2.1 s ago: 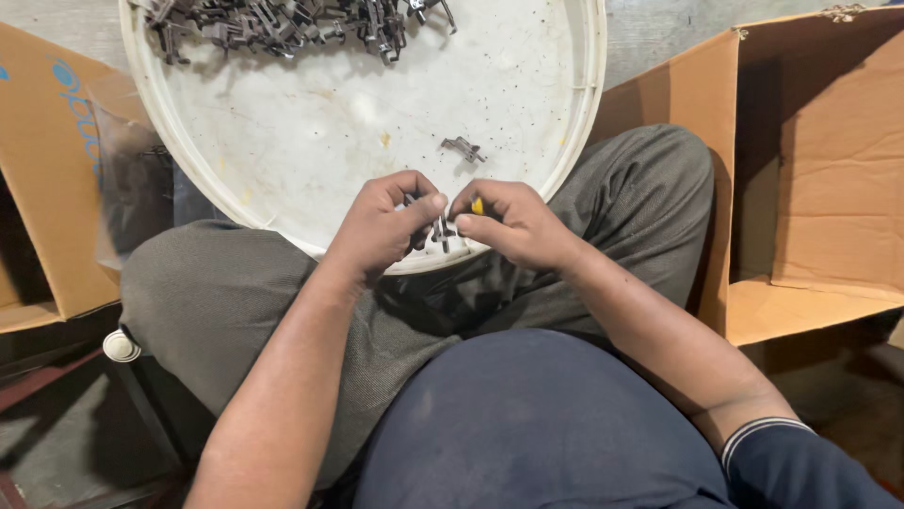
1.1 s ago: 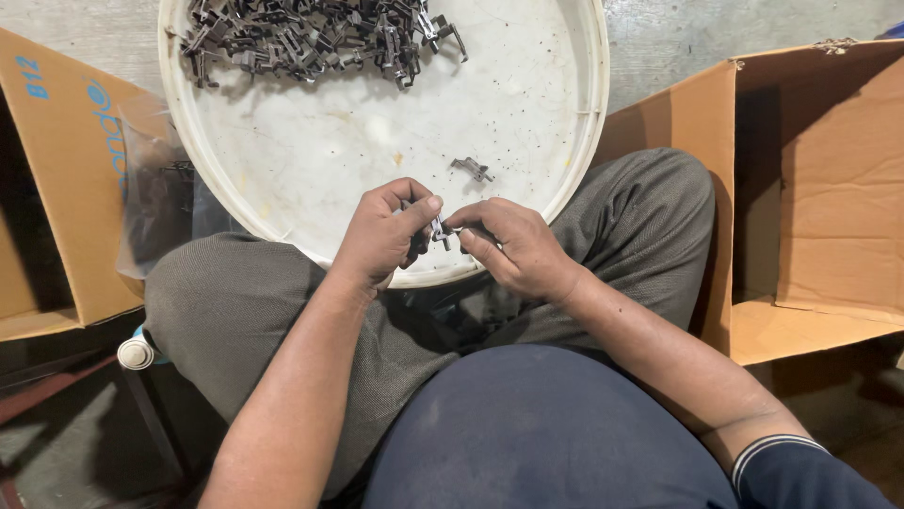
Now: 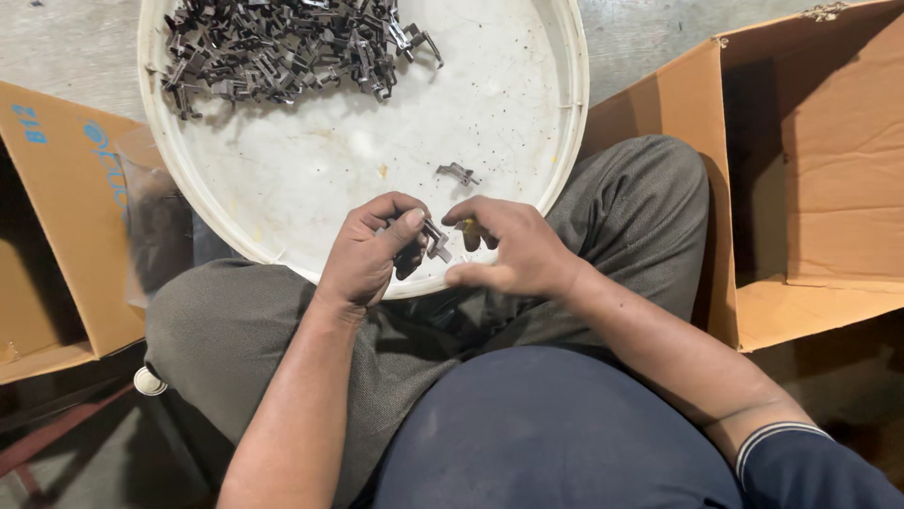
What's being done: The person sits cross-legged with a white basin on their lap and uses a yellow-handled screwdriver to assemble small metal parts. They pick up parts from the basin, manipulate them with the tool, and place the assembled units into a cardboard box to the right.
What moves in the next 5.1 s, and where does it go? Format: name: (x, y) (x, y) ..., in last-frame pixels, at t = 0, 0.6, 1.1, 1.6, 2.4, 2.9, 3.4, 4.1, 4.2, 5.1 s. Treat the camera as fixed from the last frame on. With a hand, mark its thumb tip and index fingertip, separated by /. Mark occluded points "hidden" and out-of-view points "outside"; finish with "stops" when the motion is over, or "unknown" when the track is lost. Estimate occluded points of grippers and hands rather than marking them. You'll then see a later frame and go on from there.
yellow-handled screwdriver: (468, 226) (468, 240) (463, 244) (473, 239) (498, 217) (480, 224) (519, 227) stops
small dark metal clip: (436, 240) (443, 247) (443, 250) (436, 248) (445, 226) (437, 230) (455, 230) stops
handful of dark metal clips: (410, 256) (414, 262) (412, 262) (409, 266) (422, 239) (411, 251) (421, 253) stops
left hand: (416, 214)/(425, 217) (428, 221)/(433, 226) (427, 220)/(434, 226) (416, 225)/(423, 228) (438, 245)/(445, 231) (436, 247)/(449, 229) (440, 252)/(453, 233) stops
right hand: (454, 278)/(455, 221) (437, 288)/(471, 246) (435, 285)/(477, 249) (442, 279)/(457, 234) (462, 233)/(477, 227) (446, 253)/(477, 227) (443, 248)/(487, 236) stops

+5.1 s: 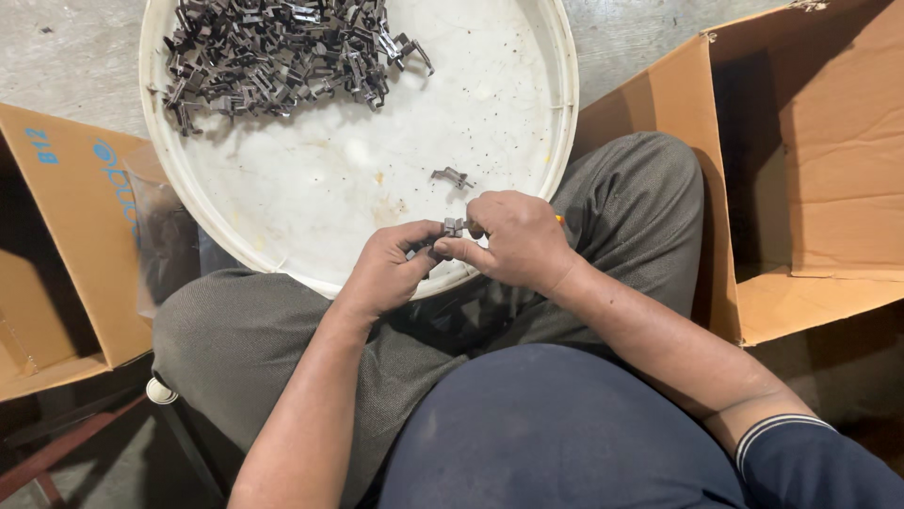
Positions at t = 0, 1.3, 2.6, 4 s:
yellow-handled screwdriver: (511, 223) (514, 177) (508, 205) (500, 211)
small dark metal clip: (452, 177) (452, 177) hidden (442, 229)
handful of dark metal clips: (418, 253) (397, 241) (407, 244) (389, 241)
left hand: (440, 254)/(450, 234) (368, 189)/(389, 187) (433, 236)/(420, 220) (414, 223)/(401, 215)
right hand: (440, 249)/(483, 232) (471, 199)/(479, 168) (464, 218)/(470, 207) (454, 229)/(460, 212)

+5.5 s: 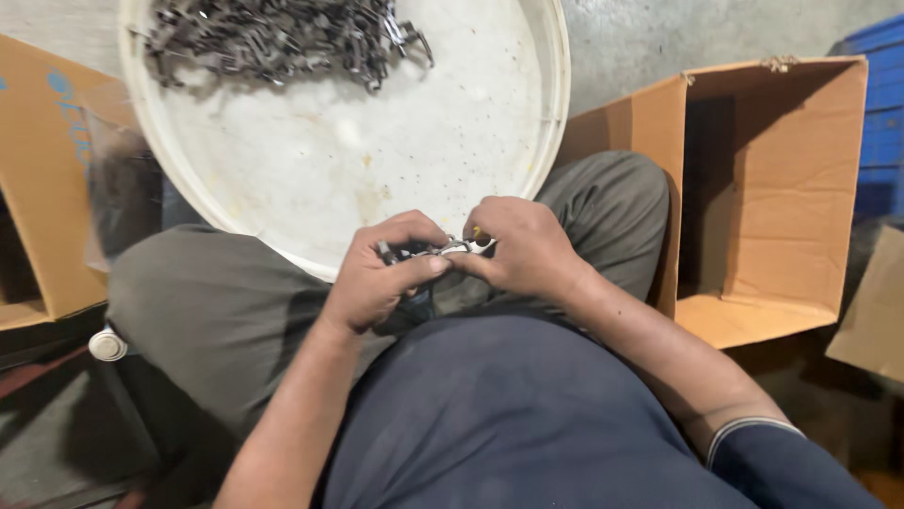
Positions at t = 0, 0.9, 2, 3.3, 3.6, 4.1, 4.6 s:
yellow-handled screwdriver: (480, 233) (513, 233) (497, 229) (522, 229) (523, 228) (526, 227) (554, 238)
left hand: (442, 265)/(444, 252) (439, 268)/(445, 254) (443, 250)/(441, 238) (449, 241)/(448, 238) (446, 243)/(445, 240) (442, 241)/(444, 239) (425, 256)/(425, 249)

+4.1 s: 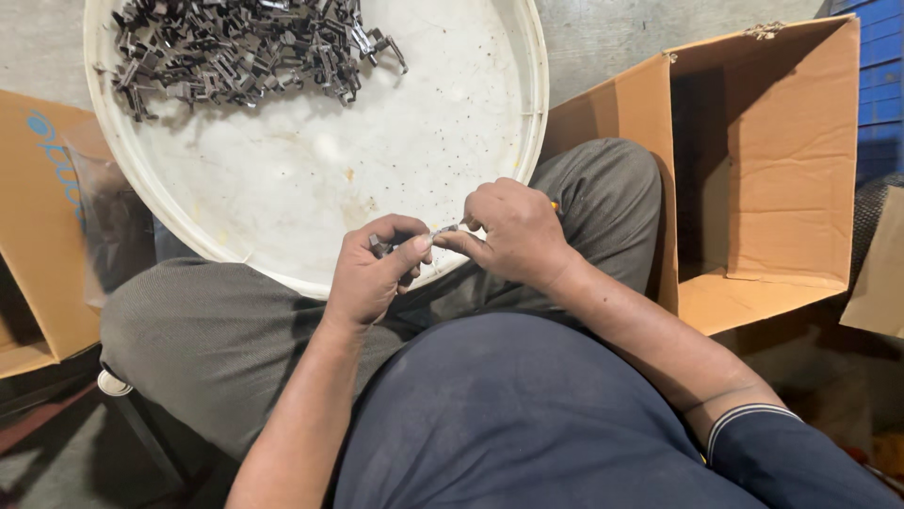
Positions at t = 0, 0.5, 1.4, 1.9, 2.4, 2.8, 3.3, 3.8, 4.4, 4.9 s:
yellow-handled screwdriver: (511, 216) (542, 224) (464, 236) (467, 241) (458, 266) (487, 219) (490, 226) (462, 229) (472, 227) (474, 239)
small dark metal clip: (444, 230) (444, 246) (420, 256) (411, 249) (418, 283) (420, 235) (427, 240) (425, 234) (431, 220) (433, 239)
left hand: (427, 240)/(429, 236) (417, 254)/(417, 247) (393, 241)/(399, 247) (388, 238)/(396, 245) (399, 273)/(400, 285) (406, 223)/(412, 232) (413, 226)/(418, 234) (405, 220)/(415, 230) (426, 238)/(427, 229) (413, 221)/(422, 216)
right hand: (436, 239)/(477, 228) (458, 252)/(468, 248) (441, 242)/(449, 247) (440, 259)/(447, 251) (432, 265)/(436, 266) (429, 251)/(458, 224) (428, 250)/(457, 237) (424, 245)/(455, 240) (441, 211)/(439, 214) (441, 235)/(439, 236)

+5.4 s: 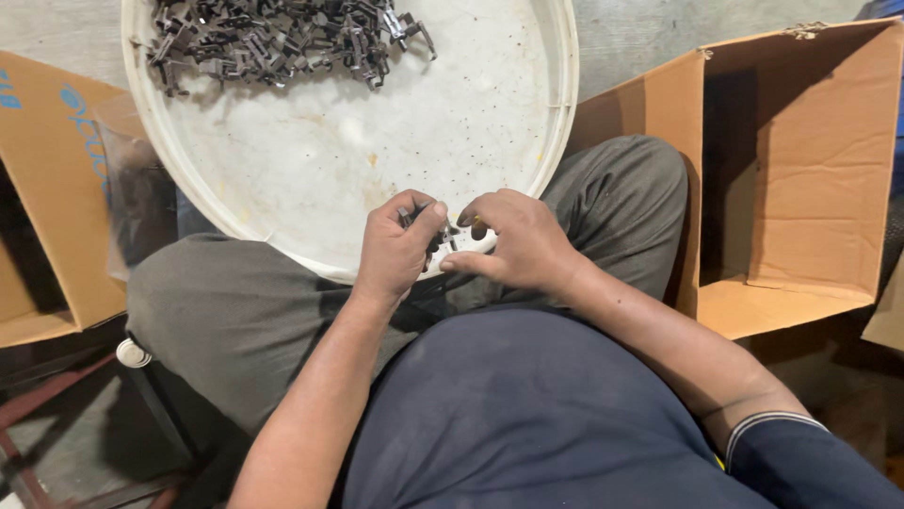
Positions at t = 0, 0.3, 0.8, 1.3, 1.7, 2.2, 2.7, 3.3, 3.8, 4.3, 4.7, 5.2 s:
yellow-handled screwdriver: (479, 226) (477, 231) (473, 232) (473, 231) (474, 235) (480, 229) (484, 220) (485, 219) (482, 240) (478, 238) (504, 237) (504, 244)
small dark metal clip: (449, 235) (451, 236) (452, 238) (451, 237) (450, 238) (447, 234) (450, 240) (451, 231) (458, 238) (452, 228) (466, 245) (470, 264)
handful of dark metal clips: (420, 238) (422, 238) (426, 245) (425, 244) (425, 243) (425, 241) (423, 243) (423, 242) (429, 242) (424, 238) (447, 262) (454, 272)
left hand: (441, 204)/(442, 219) (443, 208)/(444, 221) (447, 209)/(449, 221) (447, 209)/(449, 221) (448, 208)/(451, 218) (439, 205)/(442, 219) (448, 212)/(449, 221) (434, 209)/(439, 210) (442, 217)/(447, 220) (432, 215)/(434, 217) (455, 227)/(458, 230) (464, 247)/(466, 251)
right hand: (448, 265)/(467, 225) (446, 268)/(477, 235) (443, 269)/(482, 239) (443, 269)/(481, 239) (443, 271)/(483, 244) (453, 264)/(469, 235) (463, 239)/(464, 235) (460, 259)/(464, 221) (450, 283)/(489, 244) (452, 262)/(489, 248) (480, 246)/(478, 235) (466, 243)/(474, 240)

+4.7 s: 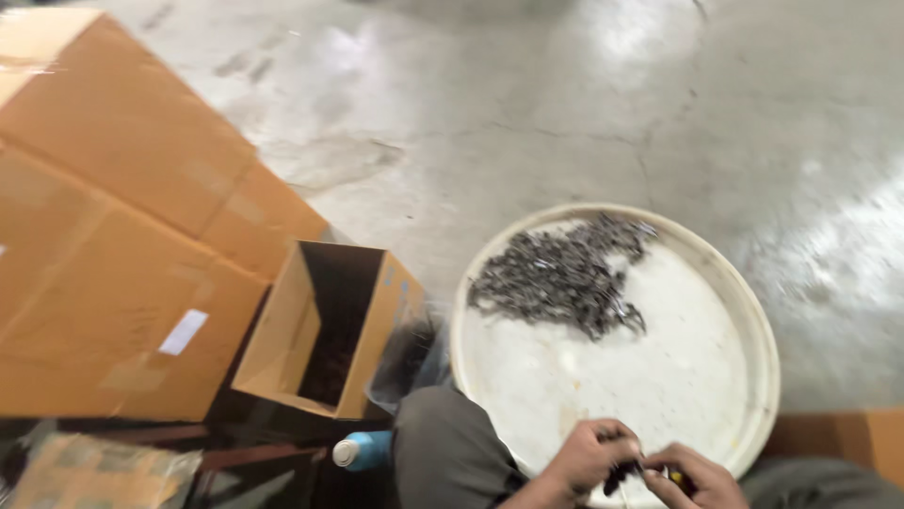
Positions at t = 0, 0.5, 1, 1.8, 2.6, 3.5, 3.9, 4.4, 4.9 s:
yellow-handled screwdriver: (677, 476) (673, 487) (646, 478) (690, 430) hidden (721, 458) (720, 456) (688, 452) (660, 377)
small dark metal clip: (636, 465) (634, 489) (619, 477) (644, 428) (657, 434) (658, 434) (655, 436) (655, 440) hidden
handful of dark metal clips: (616, 472) (618, 487) (617, 472) (617, 444) (622, 452) (622, 454) (618, 453) (616, 448) (564, 410)
left hand: (632, 442)/(633, 446) (635, 466)/(635, 472) (622, 459)/(621, 467) (638, 423)/(644, 430) (645, 428)/(645, 439) (644, 426)/(645, 436) (642, 428)/(645, 438) (639, 432)/(641, 442) (540, 371)/(560, 368)
right hand: (648, 475)/(648, 464) (632, 467)/(640, 469) (636, 483)/(629, 470) (650, 439)/(674, 428) (649, 444)/(681, 448) (646, 444)/(679, 456) (644, 445)/(686, 450) (652, 457)/(665, 437) (629, 386)/(644, 350)

